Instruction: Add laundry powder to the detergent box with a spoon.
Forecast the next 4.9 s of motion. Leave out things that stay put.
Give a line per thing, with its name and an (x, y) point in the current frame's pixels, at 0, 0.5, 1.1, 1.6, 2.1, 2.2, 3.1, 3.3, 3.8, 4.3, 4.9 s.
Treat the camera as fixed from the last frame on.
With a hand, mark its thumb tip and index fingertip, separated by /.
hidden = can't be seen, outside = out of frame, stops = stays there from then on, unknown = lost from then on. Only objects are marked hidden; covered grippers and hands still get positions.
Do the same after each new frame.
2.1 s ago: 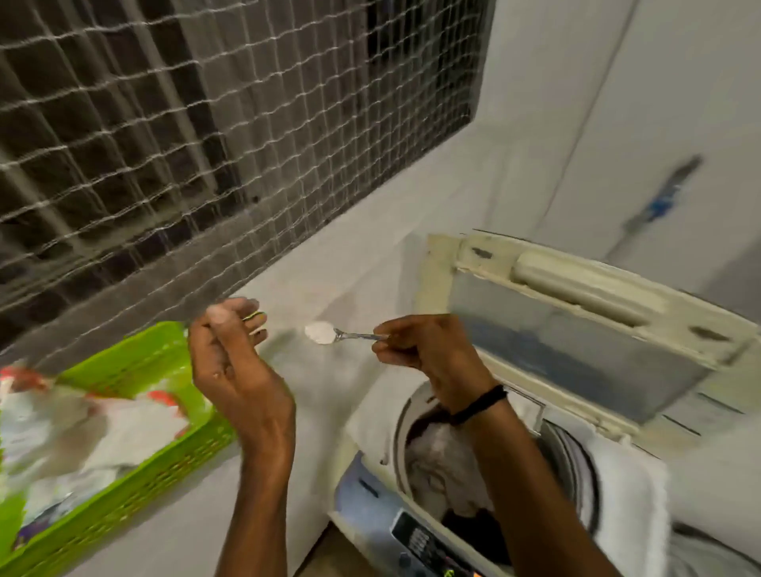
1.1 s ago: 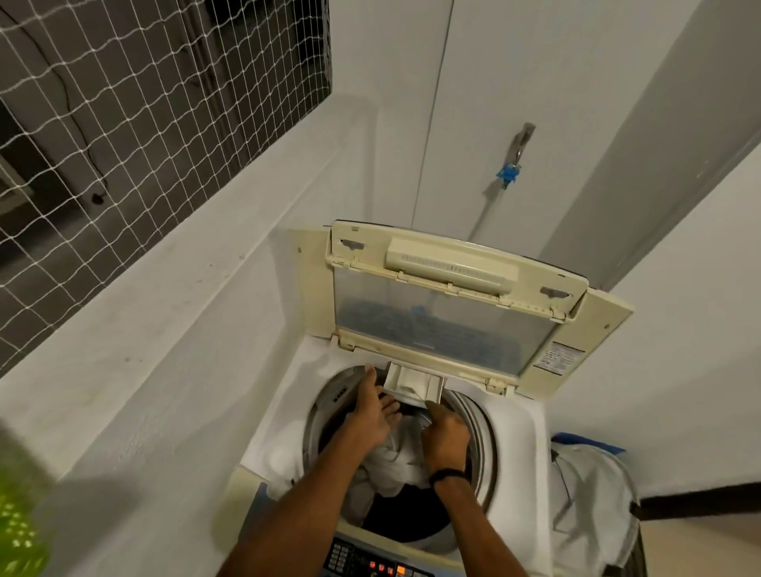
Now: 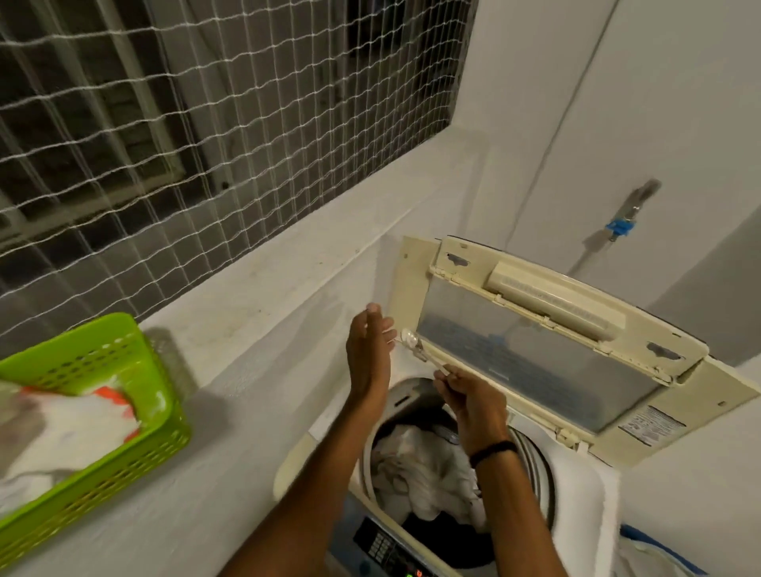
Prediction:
metal spoon: (426, 356) (180, 337) (77, 436) (20, 459) (52, 417) (68, 408) (401, 343) (470, 372) (488, 418) (483, 422) (475, 394)
left hand: (364, 306)/(376, 308) outside outside outside outside outside (328, 329)/(327, 315) (399, 356)/(400, 346) (447, 375)/(447, 398) (447, 379)/(446, 404) (431, 358)/(439, 371)
right hand: (444, 374)/(441, 367) (241, 342)/(226, 335) (76, 391)/(100, 382) (47, 414)/(53, 427) (127, 371)/(113, 387) (149, 370)/(132, 378) (444, 356)/(432, 349) (505, 397)/(494, 391) (502, 441)/(496, 425) (493, 454)/(487, 434) (492, 418)/(488, 407)

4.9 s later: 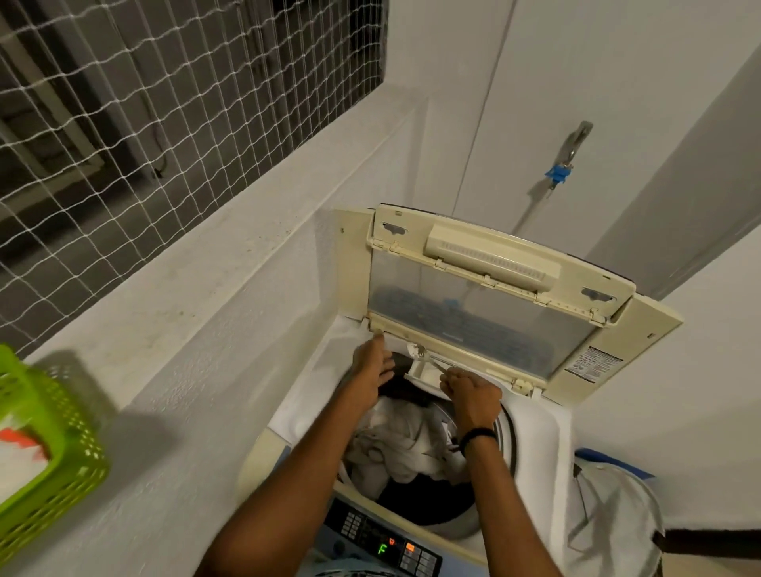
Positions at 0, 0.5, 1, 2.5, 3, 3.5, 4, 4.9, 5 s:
metal spoon: (430, 362) (232, 312) outside outside outside outside outside outside outside
left hand: (382, 333)/(394, 344) (92, 312)/(117, 293) outside outside outside outside outside outside outside
right hand: (448, 382)/(443, 372) (276, 331)/(265, 322) outside outside outside/(16, 399) outside outside/(1, 440) (31, 413)/(7, 421) (44, 406)/(25, 415)

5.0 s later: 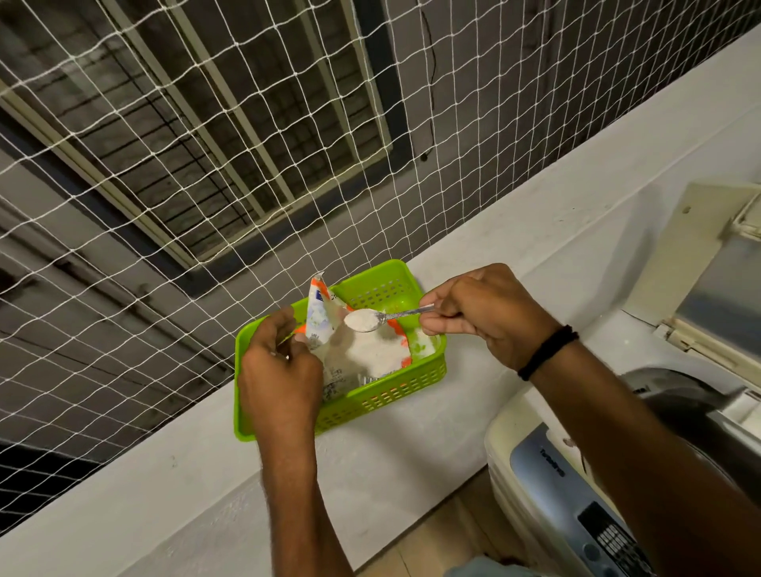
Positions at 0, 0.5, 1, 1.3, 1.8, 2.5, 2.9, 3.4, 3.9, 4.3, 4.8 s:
metal spoon: (389, 315) (501, 303) (754, 377) outside outside outside outside (630, 308) (405, 313) (360, 319) (358, 359)
left hand: (295, 336)/(288, 307) (433, 268)/(433, 251) (661, 326)/(670, 313) (722, 389)/(717, 388) (726, 399)/(721, 404) (728, 393)/(727, 407) (713, 353)/(716, 366) (551, 246)/(575, 243) (317, 292)/(318, 286) (319, 346)/(317, 362) (310, 342)/(313, 356)
right hand: (441, 307)/(427, 310) (569, 315)/(557, 308) outside outside outside outside outside (692, 338)/(675, 326) (443, 306)/(431, 303) (367, 312)/(362, 311) (369, 336)/(373, 343)

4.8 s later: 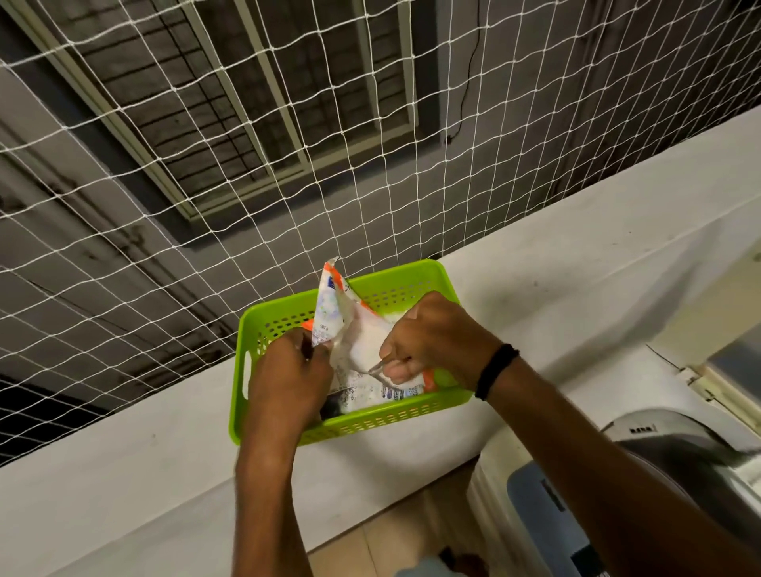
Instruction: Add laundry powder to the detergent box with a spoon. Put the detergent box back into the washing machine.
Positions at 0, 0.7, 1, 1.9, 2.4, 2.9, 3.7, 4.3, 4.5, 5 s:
metal spoon: (377, 368) (416, 323) (494, 319) outside outside outside (381, 367) (457, 401) (457, 401) hidden
left hand: (326, 340)/(326, 356) (316, 328)/(309, 288) (367, 281)/(362, 246) (740, 398)/(751, 383) (741, 436)/(727, 416) (709, 381)/(704, 357) (287, 336)/(272, 319) (454, 330)/(437, 311) (673, 405)/(667, 380) (748, 505)/(713, 481)
right hand: (394, 344)/(395, 351) (480, 316)/(463, 317) (547, 326)/(523, 321) outside outside outside (415, 335)/(421, 338) (574, 353)/(562, 383) (685, 426)/(672, 438) outside

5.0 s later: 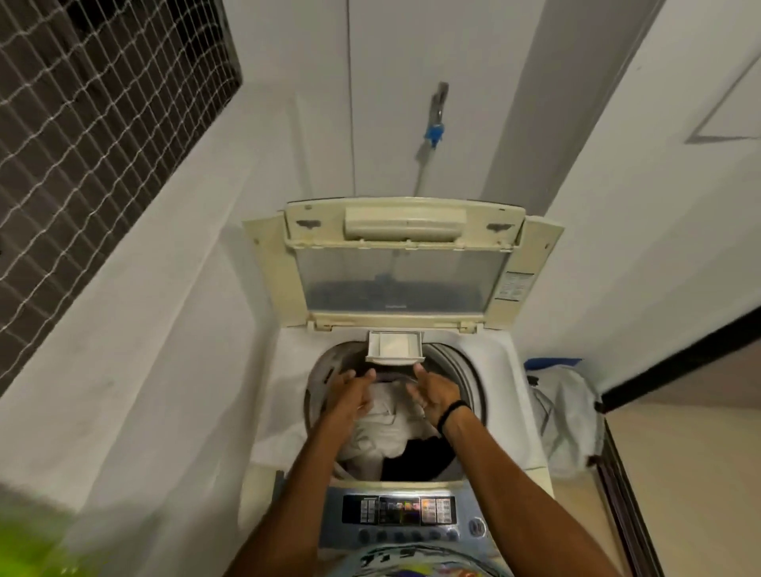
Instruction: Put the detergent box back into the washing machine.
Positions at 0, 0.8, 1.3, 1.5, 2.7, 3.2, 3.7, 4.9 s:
left hand: (374, 375)/(361, 375) (382, 354)/(375, 346) (380, 348)/(372, 343) (379, 340)/(373, 338) (381, 335)/(368, 332) (380, 334)/(366, 332) (381, 335)/(372, 334) (380, 338)/(363, 340)
right hand: (414, 369)/(413, 380) (403, 354)/(414, 351) (406, 342)/(418, 343) (404, 337)/(417, 342) (404, 332)/(418, 346) (402, 331)/(417, 345) (403, 335)/(405, 344) (404, 337)/(407, 343)

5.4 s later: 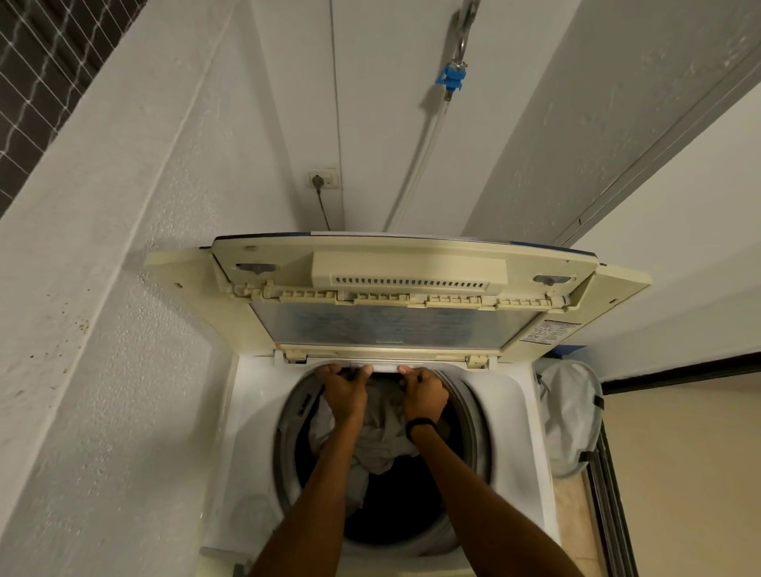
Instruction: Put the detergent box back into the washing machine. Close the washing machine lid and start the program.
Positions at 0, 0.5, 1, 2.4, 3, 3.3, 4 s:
folding washing machine lid: (395, 312) (395, 312) (396, 321) (391, 462) stops
left hand: (374, 367)/(342, 369) (336, 357)/(312, 347) (386, 268)/(345, 258) outside/(342, 572) outside outside outside
right hand: (402, 366)/(401, 383) (398, 362)/(400, 381) (436, 256)/(458, 286) outside outside outside outside

